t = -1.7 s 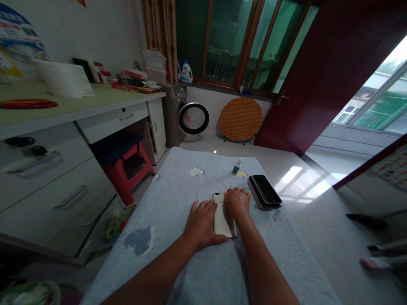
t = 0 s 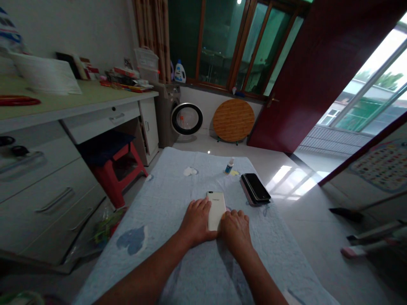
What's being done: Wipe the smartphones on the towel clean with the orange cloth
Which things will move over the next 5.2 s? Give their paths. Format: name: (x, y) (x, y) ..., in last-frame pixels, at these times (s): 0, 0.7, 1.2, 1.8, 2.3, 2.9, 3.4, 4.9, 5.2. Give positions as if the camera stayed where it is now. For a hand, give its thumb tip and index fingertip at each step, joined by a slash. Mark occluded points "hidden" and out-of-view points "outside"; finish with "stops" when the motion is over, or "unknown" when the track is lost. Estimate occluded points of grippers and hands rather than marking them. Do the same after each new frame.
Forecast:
orange cloth: (225, 213) (215, 191) (209, 192) (211, 192) (217, 192) (213, 200) (222, 195) (213, 191) (207, 190)
left hand: (219, 234)/(213, 204) (220, 237)/(213, 204) (220, 236)/(215, 203) (221, 237)/(216, 206) (221, 236)/(215, 207) (220, 236)/(217, 207) (220, 236)/(216, 210) stops
right hand: (223, 223)/(225, 220) (215, 191)/(215, 193) (208, 191)/(208, 192) (211, 192)/(211, 193) (216, 191)/(217, 193) (214, 203)/(213, 205) (223, 195)/(221, 196) (213, 189)/(213, 191) (207, 190)/(207, 191)

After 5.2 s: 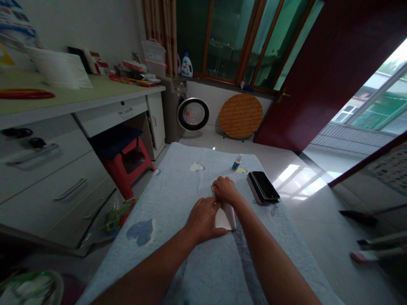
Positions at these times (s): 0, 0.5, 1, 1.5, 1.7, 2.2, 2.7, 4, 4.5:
orange cloth: (214, 187) (224, 189) (213, 188) (227, 190) (229, 196) (234, 222) (231, 206) (212, 188) (220, 187)
right hand: (214, 187)/(214, 188) (225, 186)/(224, 188) (214, 186)/(213, 187) (229, 189)/(231, 190) (231, 196)/(232, 198) (237, 221)/(237, 227) (234, 205)/(233, 208) (213, 188)/(213, 189) (220, 185)/(220, 187)

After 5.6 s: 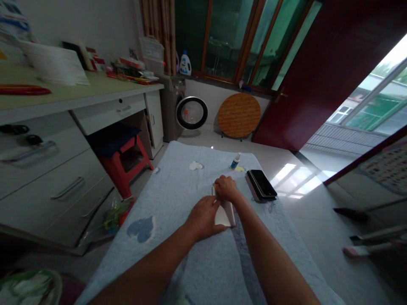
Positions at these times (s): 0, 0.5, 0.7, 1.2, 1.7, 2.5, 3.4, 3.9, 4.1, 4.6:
orange cloth: (215, 186) (224, 184) (227, 189) (233, 217) (231, 209) (220, 183) (213, 185) (225, 187) (224, 196) (232, 217)
right hand: (217, 184)/(216, 185) (225, 184)/(224, 185) (229, 189)/(230, 190) (235, 216)/(235, 221) (234, 210)/(233, 214) (221, 184)/(220, 185) (213, 185)/(212, 185) (226, 187)/(225, 189) (226, 198)/(223, 202) (233, 221)/(230, 228)

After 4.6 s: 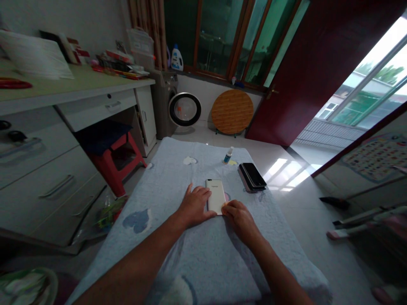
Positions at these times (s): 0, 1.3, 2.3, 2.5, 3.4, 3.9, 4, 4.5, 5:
orange cloth: (224, 206) (204, 181) (204, 185) hidden hidden (220, 190) (218, 183) (213, 189) (211, 182)
left hand: (216, 215)/(214, 195) (215, 219)/(214, 197) (216, 217)/(213, 200) (216, 216)/(214, 200) (212, 215)/(212, 183) (215, 219)/(215, 197) (215, 219)/(215, 198) (215, 220)/(215, 203) (215, 218)/(213, 195)
right hand: (225, 209)/(222, 215) (206, 182)/(203, 183) (204, 194)/(204, 193) (205, 194)/(204, 194) (207, 211)/(206, 213) (219, 195)/(217, 197) (218, 188)/(216, 190) (213, 196)/(211, 197) (210, 191)/(207, 193)

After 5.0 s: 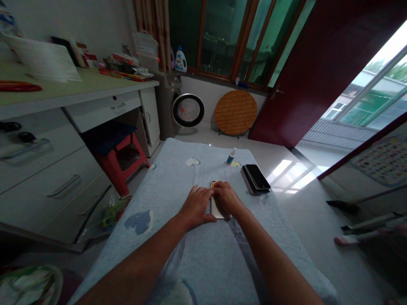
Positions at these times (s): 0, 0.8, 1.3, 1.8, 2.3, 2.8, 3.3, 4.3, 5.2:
orange cloth: (214, 184) (225, 185) (220, 202) (222, 212) (215, 210) (228, 209) (225, 188) (228, 213) (223, 213)
left hand: (217, 221)/(216, 197) (215, 221)/(218, 199) (212, 219)/(217, 197) (211, 208)/(217, 200) (209, 208)/(218, 201) (214, 220)/(217, 200) stops
right hand: (212, 193)/(210, 195) (225, 193)/(221, 193) (218, 216)/(212, 214) (223, 219)/(220, 222) (215, 217)/(212, 220) (231, 213)/(228, 213) (227, 188)/(226, 187) (230, 219)/(228, 222) (225, 216)/(222, 220)

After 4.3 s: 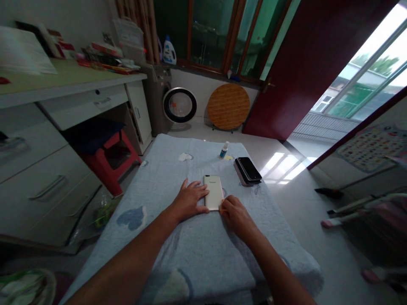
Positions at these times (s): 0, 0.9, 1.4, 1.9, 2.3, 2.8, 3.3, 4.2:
orange cloth: (221, 204) (216, 204) (224, 205) (227, 203) (221, 198) (212, 176) (201, 177) (215, 184)
left hand: (209, 212)/(210, 193) (208, 211)/(211, 194) (218, 215)/(212, 194) (213, 213)/(211, 195) (212, 213)/(211, 196) (212, 212)/(210, 195) (211, 213)/(209, 195) (211, 212)/(207, 179)
right hand: (223, 209)/(221, 213) (218, 208)/(216, 211) (227, 206)/(224, 207) (231, 207)/(226, 206) (224, 198)/(221, 197) (215, 174)/(212, 177) (201, 181)/(200, 182) (215, 190)/(210, 191)

